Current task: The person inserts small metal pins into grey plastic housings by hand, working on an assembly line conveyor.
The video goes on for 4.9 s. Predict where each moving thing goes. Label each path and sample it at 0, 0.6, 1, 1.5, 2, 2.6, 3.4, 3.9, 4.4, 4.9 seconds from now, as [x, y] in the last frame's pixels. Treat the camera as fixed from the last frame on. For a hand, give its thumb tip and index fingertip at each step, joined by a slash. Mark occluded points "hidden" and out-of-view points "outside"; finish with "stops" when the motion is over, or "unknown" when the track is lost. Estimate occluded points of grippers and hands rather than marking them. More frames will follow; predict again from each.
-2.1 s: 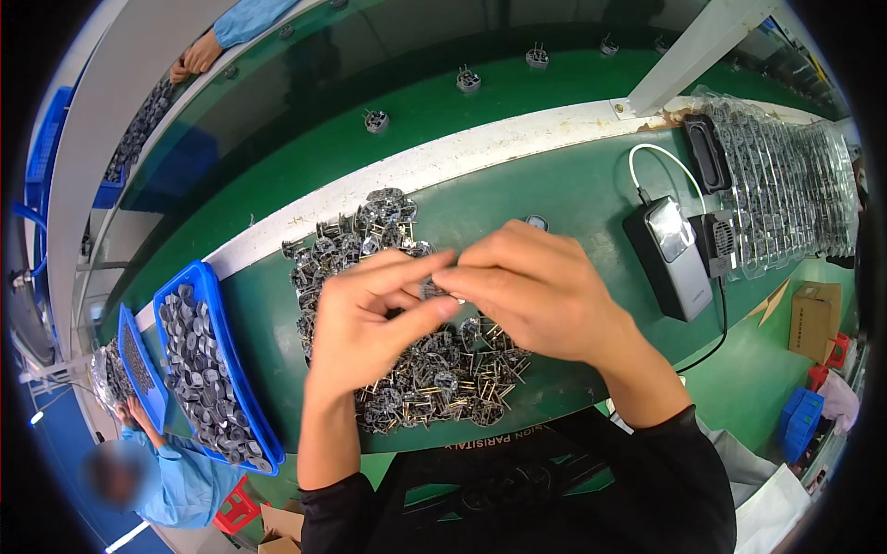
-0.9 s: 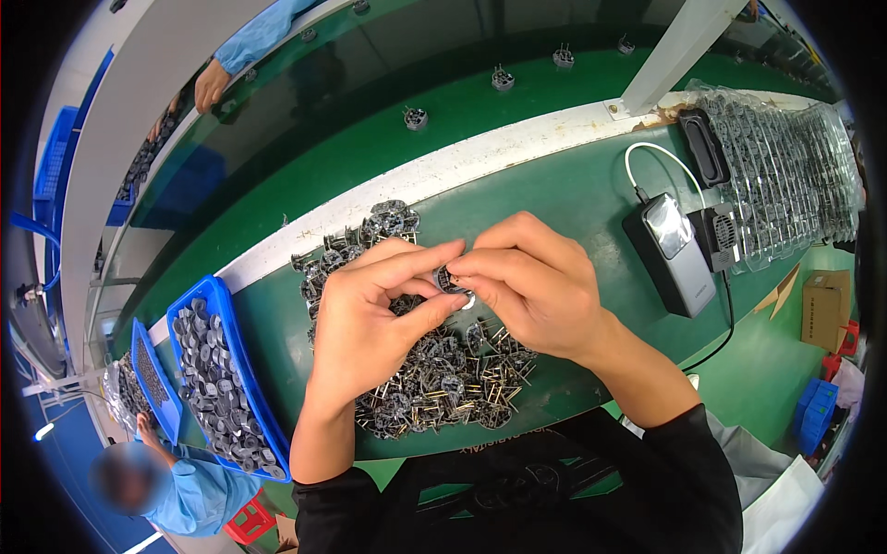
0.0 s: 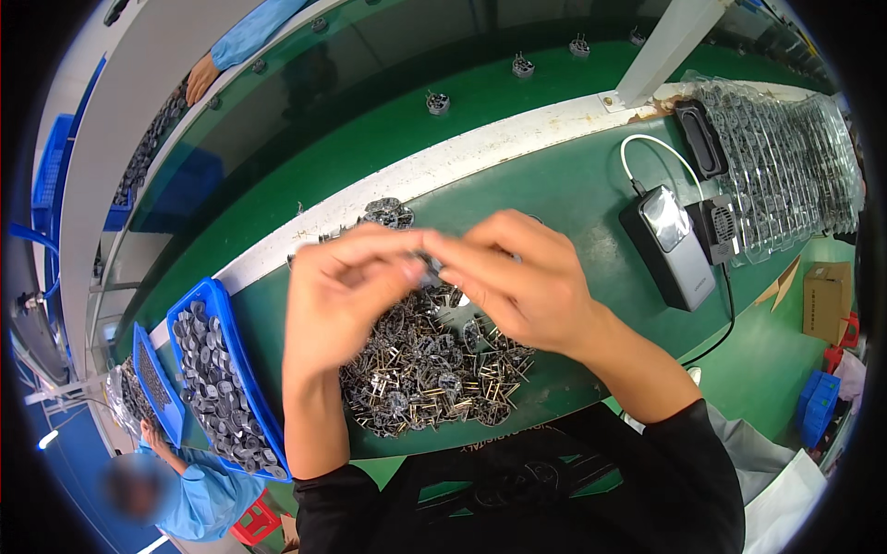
blue plastic tray of housings: [224, 381] [224, 381] [224, 381] [224, 381] [224, 381] [224, 381] [224, 381] [223, 391] [219, 355] [223, 345]
grey plastic housing: [427, 267] [349, 149] stops
grey plastic housing: hidden hidden hidden [457, 237] [439, 277] [249, 216] [260, 208] stops
metal pin insert: hidden [465, 297] [522, 215] [484, 236] [462, 269] hidden hidden hidden hidden hidden
metal pin insert: hidden hidden hidden hidden hidden [475, 306] [496, 294] [492, 297] [495, 295] [500, 285]
left hand: [411, 264]/[418, 225] [372, 154]/[367, 131] [510, 243]/[507, 219] [472, 262]/[478, 205] [462, 296]/[471, 240] [298, 175]/[295, 170] [210, 322]/[198, 322] [228, 309]/[218, 299] [262, 295]/[258, 275] [270, 305]/[265, 279]
right hand: [460, 270]/[450, 260] [475, 294]/[475, 284] [521, 212]/[522, 189] [491, 235]/[489, 223] [478, 262]/[469, 250] [485, 315]/[476, 292] [495, 303]/[498, 286] [493, 303]/[495, 288] [491, 303]/[496, 282] [494, 298]/[499, 279]

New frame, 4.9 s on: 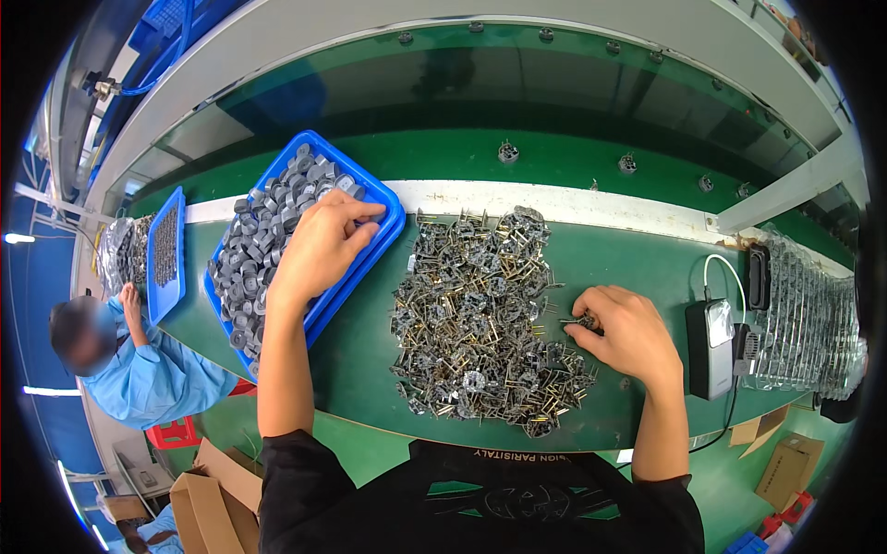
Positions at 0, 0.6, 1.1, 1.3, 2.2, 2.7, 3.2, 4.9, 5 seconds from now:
grey plastic housing: hidden hidden hidden hidden hidden hidden hidden [569, 268] [556, 252]
grey plastic housing: hidden hidden hidden hidden hidden [444, 248] [527, 303] [508, 262] [506, 251]
metal pin insert: [585, 321] [582, 327] [588, 325] [587, 325] hidden hidden [573, 303] [569, 268] [559, 253]
left hand: [367, 239]/[375, 214] [246, 265]/[221, 253] [254, 229]/[229, 222] [272, 195]/[254, 191] [285, 239]/[292, 214] [455, 270]/[462, 206] [561, 328]/[590, 267] [558, 287]/[568, 244] [541, 269]/[548, 231]
right hand: [575, 331]/[587, 316] [576, 334]/[590, 320] [579, 332]/[591, 319] [577, 330]/[589, 316] [597, 313]/[593, 302] [584, 304]/[587, 288] [577, 309]/[586, 294] [578, 274]/[574, 250] [574, 253]/[570, 233]

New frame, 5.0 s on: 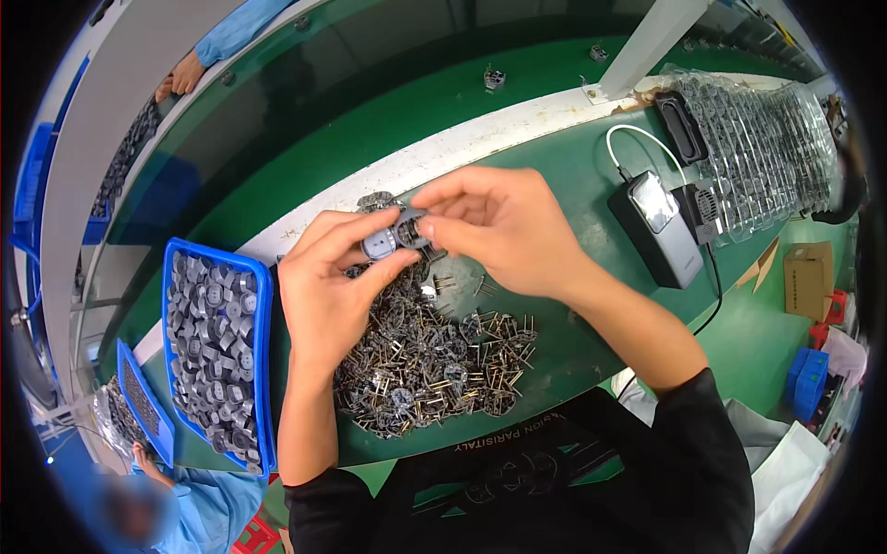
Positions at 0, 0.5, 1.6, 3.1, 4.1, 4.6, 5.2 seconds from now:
grey plastic housing: [412, 230] [416, 116] [487, 80] stops
grey plastic housing: [380, 245] [341, 221] [414, 265] [417, 105] stops
grey plastic housing: hidden hidden hidden hidden [356, 323] [296, 306] [317, 308]
metal pin insert: hidden hidden hidden hidden [426, 292] [401, 224] [379, 277]
left hand: [407, 255]/[389, 214] [338, 227]/[337, 181] [422, 299]/[411, 235] [225, 303]/[207, 284] [406, 339]/[407, 290] [364, 308]/[345, 264] [390, 312]/[360, 261]
right hand: [426, 224]/[417, 201] [442, 134]/[427, 121] [447, 256]/[449, 237] [463, 257]/[448, 253] [442, 292]/[424, 280] [403, 226]/[396, 208] [387, 285]/[372, 266]

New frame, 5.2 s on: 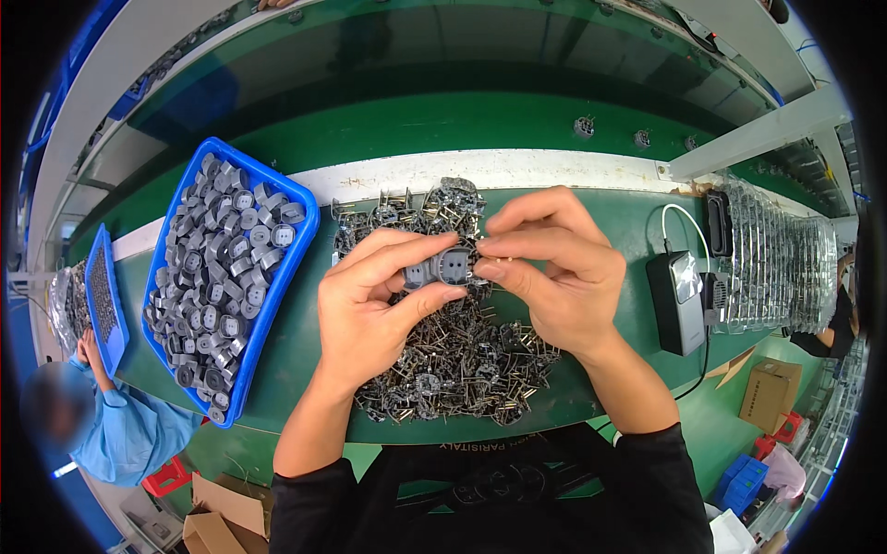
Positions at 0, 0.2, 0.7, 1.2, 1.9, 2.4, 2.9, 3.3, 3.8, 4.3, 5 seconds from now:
grey plastic housing: [453, 265] [467, 273] [464, 220] [643, 138] stops
grey plastic housing: [419, 273] [441, 278] [405, 258] [385, 234] [440, 240] [456, 255] [435, 265] [409, 260] [510, 117] [557, 122] [557, 122]
metal pin insert: hidden hidden hidden hidden [497, 271] [475, 265] [457, 273] hidden hidden hidden hidden
left hand: [454, 295]/[450, 236] [465, 302]/[460, 242] [447, 283]/[444, 224] [410, 259]/[418, 214] [411, 280]/[416, 225] [445, 294]/[446, 230] [452, 295]/[452, 237] [446, 287]/[446, 226] [275, 264]/[268, 246] [266, 260]/[256, 238] [389, 276]/[381, 210]
right hand: [476, 268]/[477, 245] [469, 278]/[467, 261] [481, 214]/[478, 176] [524, 164]/[516, 145] [511, 278]/[491, 262] [480, 278]/[483, 259] [465, 267]/[469, 254] [460, 265]/[460, 247] [523, 118]/[518, 102] [445, 197]/[431, 188] [491, 238]/[484, 213]

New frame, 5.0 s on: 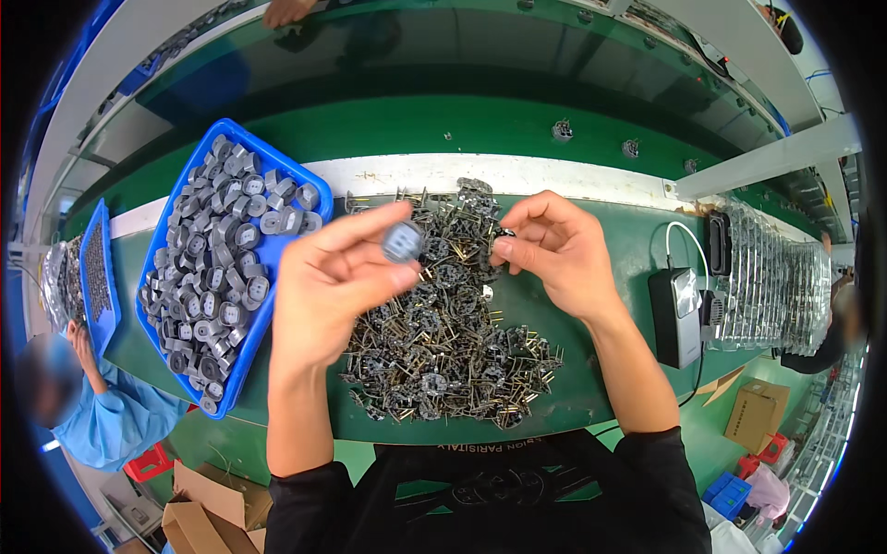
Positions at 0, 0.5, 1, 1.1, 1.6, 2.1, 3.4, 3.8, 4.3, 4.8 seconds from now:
grey plastic housing: [402, 242] [467, 275] [462, 285] [458, 280] [508, 128] [542, 132] stops
grey plastic housing: hidden hidden hidden hidden hidden hidden [403, 252] [407, 259] [423, 251] [503, 117]
grey plastic housing: hidden hidden hidden hidden hidden [362, 226] [396, 271] [401, 275] [407, 262] [361, 236]
metal pin insert: [502, 240] [489, 271] [468, 290] [465, 285] hidden hidden hidden hidden hidden hidden
left hand: [401, 273]/[397, 206] [459, 312]/[472, 247] [461, 318]/[476, 258] [464, 314]/[471, 249] [305, 242]/[300, 205] [366, 248]/[354, 223] [431, 268]/[405, 243] [431, 273]/[409, 250] [425, 269]/[414, 238] [388, 244]/[367, 204]
right hand: [503, 242]/[497, 218] [492, 284]/[498, 263] [474, 287]/[473, 276] [472, 284]/[471, 267] [514, 123]/[516, 110] [460, 195]/[443, 182] [428, 256]/[423, 231] [440, 263]/[429, 250] [446, 236]/[441, 218] [508, 123]/[498, 107]

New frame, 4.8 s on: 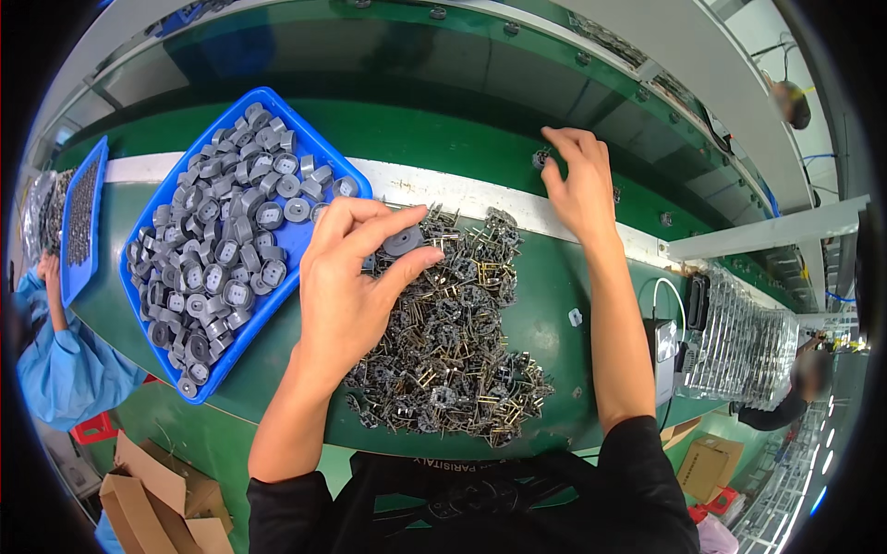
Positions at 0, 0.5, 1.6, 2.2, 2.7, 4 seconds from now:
grey plastic housing: [541, 159] [609, 180] stops
grey plastic housing: [403, 241] [445, 250] [476, 256] [472, 257] [524, 154] [559, 165]
metal pin insert: hidden [477, 209] [475, 262] hidden hidden hidden
left hand: [427, 254]/[419, 211] [449, 277]/[448, 223] [454, 288]/[450, 241] [452, 286]/[450, 241] [323, 232]/[330, 201] [442, 291]/[439, 239]
right hand: [541, 165]/[535, 148] [494, 226]/[472, 198] [482, 263]/[490, 243] [468, 260]/[473, 245] [525, 153]/[527, 145] [454, 261]/[454, 245]

